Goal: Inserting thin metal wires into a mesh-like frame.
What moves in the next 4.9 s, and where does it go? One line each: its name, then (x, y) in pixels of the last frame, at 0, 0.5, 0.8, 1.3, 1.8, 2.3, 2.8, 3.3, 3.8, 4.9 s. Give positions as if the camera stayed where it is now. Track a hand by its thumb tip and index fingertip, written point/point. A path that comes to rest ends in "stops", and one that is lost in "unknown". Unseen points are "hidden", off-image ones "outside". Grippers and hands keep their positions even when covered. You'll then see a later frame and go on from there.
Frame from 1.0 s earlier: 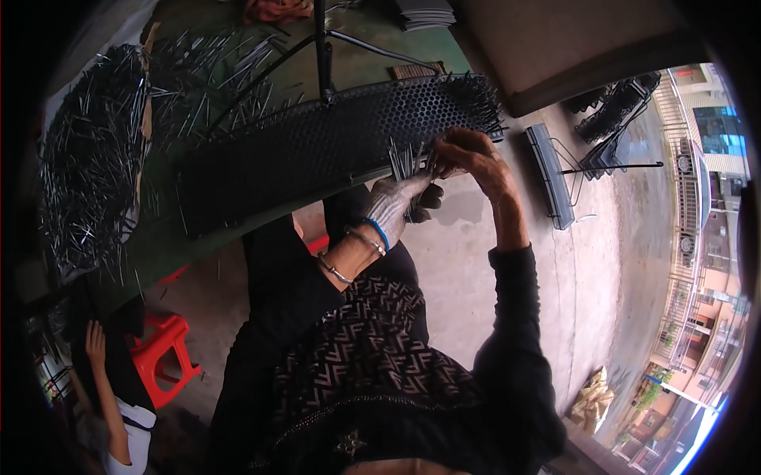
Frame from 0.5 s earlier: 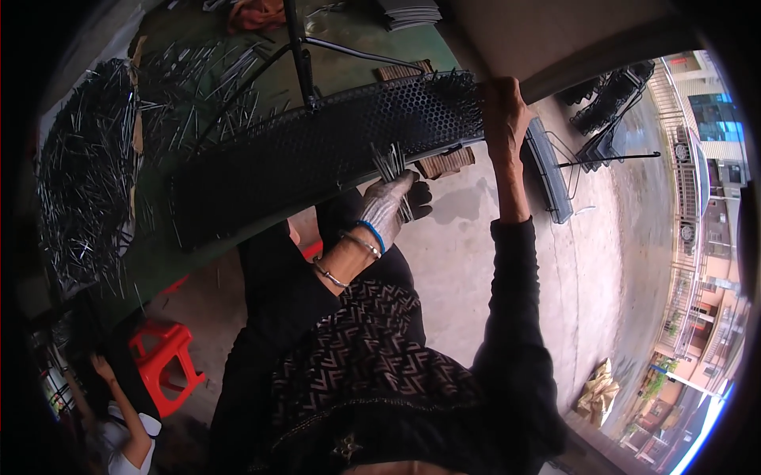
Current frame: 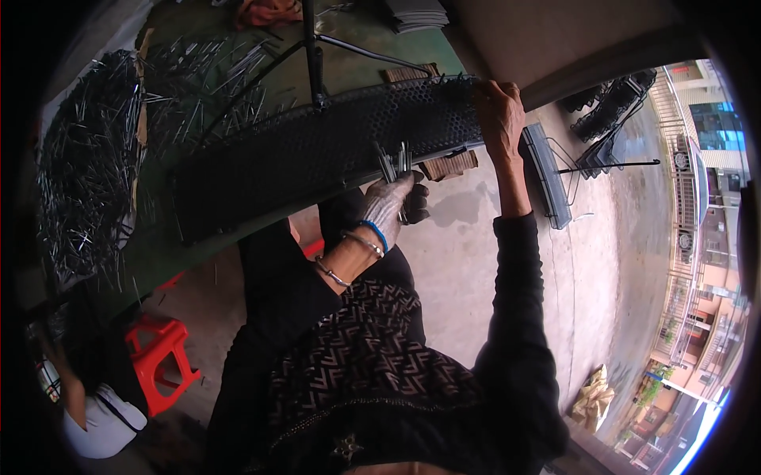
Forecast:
bundle of thin metal wires: (395, 169) (373, 168) (333, 165) (285, 194) (242, 222) (231, 230) (190, 271) (205, 262) (226, 252) (342, 187)
black mesh frame with hook rod: (333, 150) (310, 150) (287, 157) (209, 245) stops
left hand: (411, 173)/(420, 177) (390, 178)/(399, 183) (351, 176)/(365, 182) (302, 193)/(317, 195) (260, 208)/(273, 210) (235, 217)/(252, 218) (192, 259)/(214, 253) (210, 252)/(228, 244) (239, 247)/(254, 248) (361, 192)/(369, 202)
right hand: (478, 90)/(481, 84) (520, 111)/(517, 94) (479, 93)/(460, 84) (241, 179)/(242, 192) (209, 206)/(222, 213) (220, 193)/(224, 187) (194, 220)/(201, 220) (206, 220)/(212, 217) (237, 211)/(239, 196) (370, 171)/(365, 173)

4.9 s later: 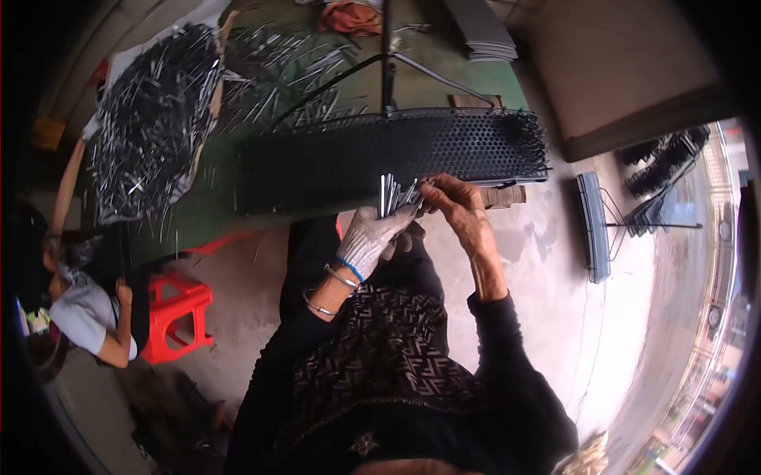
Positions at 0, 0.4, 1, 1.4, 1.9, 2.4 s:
bundle of thin metal wires: (396, 197) (410, 193) (422, 199) (428, 199) (426, 200) (437, 198)
left hand: (412, 206)/(418, 217) (429, 192)/(438, 199) (439, 202)/(448, 205) (445, 204)/(455, 208) (444, 204)/(453, 208) (455, 201)/(463, 207)
right hand: (424, 188)/(420, 189) (552, 154)/(549, 147) (525, 117)/(523, 113) (520, 105)/(521, 103) (515, 103)/(517, 101) (509, 102)/(510, 99)

